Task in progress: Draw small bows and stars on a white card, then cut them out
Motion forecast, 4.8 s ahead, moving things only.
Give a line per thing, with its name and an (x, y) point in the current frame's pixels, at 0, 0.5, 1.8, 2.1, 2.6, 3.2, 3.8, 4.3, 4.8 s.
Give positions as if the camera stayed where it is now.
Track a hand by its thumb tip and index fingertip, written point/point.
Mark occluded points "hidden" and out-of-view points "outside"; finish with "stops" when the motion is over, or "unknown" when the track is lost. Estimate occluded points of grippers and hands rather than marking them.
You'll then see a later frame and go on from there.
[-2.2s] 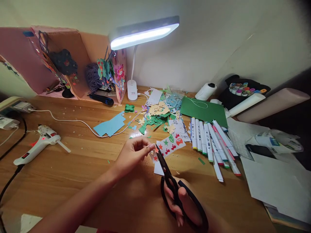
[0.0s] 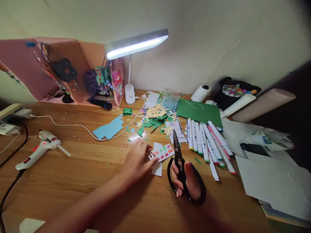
black scissors: (181, 165) (172, 177) (173, 168) (178, 162) (179, 159) (176, 165) (165, 177) (166, 177) (166, 180)
small cut-out paper star: hidden hidden hidden (168, 172) (168, 166) (158, 156) (157, 156) (158, 156) (155, 157)
left hand: (157, 158)/(153, 151) (151, 147)/(152, 149) (154, 160)/(159, 159) (160, 177)/(170, 178) (162, 171)/(166, 166) (161, 155)/(155, 160) (160, 155)/(153, 160) (160, 155)/(154, 161) (158, 157)/(151, 162)
right hand: (189, 163)/(174, 175) (179, 164)/(165, 183) (173, 163)/(165, 176) (168, 164)/(170, 170) (169, 163)/(170, 168) (179, 161)/(165, 172) (160, 190)/(153, 181) (180, 181)/(157, 197) (181, 186)/(162, 201)

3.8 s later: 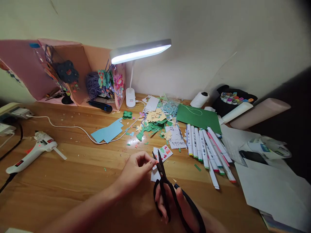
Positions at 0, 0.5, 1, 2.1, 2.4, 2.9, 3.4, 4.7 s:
black scissors: (165, 184) (166, 184) (166, 188) (165, 190) (165, 191) (165, 191) stops
small cut-out paper star: (157, 162) (158, 162) (155, 163) (152, 166) (152, 165) stops
left hand: (160, 160)/(153, 166) (161, 160)/(154, 166) (159, 163)/(151, 168) (154, 167)/(147, 173) (154, 166)/(149, 171) (156, 164)/(150, 169) stops
right hand: (160, 198)/(152, 188) (181, 189)/(157, 205) (182, 194)/(162, 210) unknown

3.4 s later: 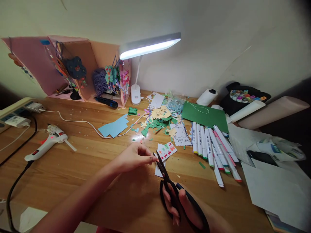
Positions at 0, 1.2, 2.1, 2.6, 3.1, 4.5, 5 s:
black scissors: (169, 183) (171, 184) (171, 183) (170, 181) (170, 182) (182, 168) (181, 169)
small cut-out paper star: (158, 159) (159, 159) (160, 158) (162, 158) (163, 159) (140, 136) hidden
left hand: (160, 159)/(153, 164) (161, 159)/(154, 165) (163, 158)/(156, 163) (166, 157)/(160, 164) (166, 158)/(159, 165) (142, 137)/(142, 138) (161, 158)/(160, 153)
right hand: (182, 190)/(165, 204) (186, 190)/(168, 204) (182, 191)/(168, 200) (183, 190)/(166, 199) (184, 192)/(168, 199) (194, 170)/(176, 179) (192, 169)/(174, 180)

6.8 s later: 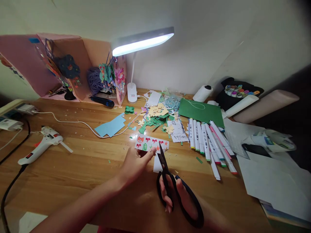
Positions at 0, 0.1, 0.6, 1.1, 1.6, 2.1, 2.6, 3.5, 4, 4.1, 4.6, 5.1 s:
black scissors: (168, 175) (168, 175) (168, 174) (169, 174) (169, 173) (172, 172) (172, 173) (165, 178) (165, 181) stops
white card with drawn bows and stars: (152, 145) (151, 145) (152, 145) (154, 145) (152, 142) (159, 146) (158, 149) (150, 145) (149, 149) stops
left hand: (157, 148)/(158, 152) (157, 148)/(159, 151) (158, 149)/(157, 152) (158, 148)/(155, 153) (151, 141)/(147, 150) (162, 150)/(157, 155) (163, 153)/(158, 156) (151, 140)/(150, 142) (152, 142)/(151, 144) stops
right hand: (177, 179)/(163, 197) (177, 179)/(164, 197) (184, 181)/(164, 192) (184, 182)/(165, 192) (182, 183)/(166, 192) (187, 181)/(165, 189) (188, 184)/(167, 189) (181, 187)/(163, 200) (180, 189)/(164, 200) (180, 190)/(164, 201) stops

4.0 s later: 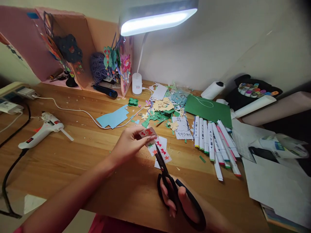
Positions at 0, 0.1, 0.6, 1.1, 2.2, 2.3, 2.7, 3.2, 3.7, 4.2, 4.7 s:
black scissors: (167, 177) (167, 177) (167, 178) (167, 177) (167, 178) (167, 177) (170, 173) (168, 175) (174, 170) (175, 170) (172, 174)
left hand: (156, 137)/(154, 139) (157, 137)/(155, 139) (156, 137)/(154, 139) (157, 138)/(155, 140) (156, 137)/(153, 141) (156, 136)/(152, 141) (159, 136)/(152, 141) (158, 139)/(153, 140) (161, 141)/(152, 145) (162, 140)/(152, 143) (158, 137)/(153, 139)
right hand: (184, 187)/(164, 195) (184, 188)/(165, 196) (183, 189)/(163, 197) (182, 188)/(164, 198) (177, 189)/(166, 196) (179, 189)/(167, 195) (185, 183)/(167, 190) (187, 185)/(166, 194) (191, 178)/(169, 187) (190, 177)/(171, 187) (182, 181)/(169, 190)

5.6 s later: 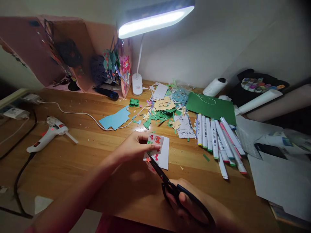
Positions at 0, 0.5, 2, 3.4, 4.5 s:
black scissors: (170, 186) (168, 189) (176, 173) stops
white card with drawn bows and stars: (154, 150) (152, 157) (171, 138) (168, 137) (174, 150)
left hand: (161, 148)/(159, 151) (162, 155)/(160, 160) (161, 140)/(162, 148) (168, 145)/(165, 155) (161, 140)/(162, 148)
right hand: (182, 195)/(172, 209) (178, 196)/(179, 213) (186, 180)/(174, 190) (191, 182)/(173, 190) (189, 183)/(175, 190)

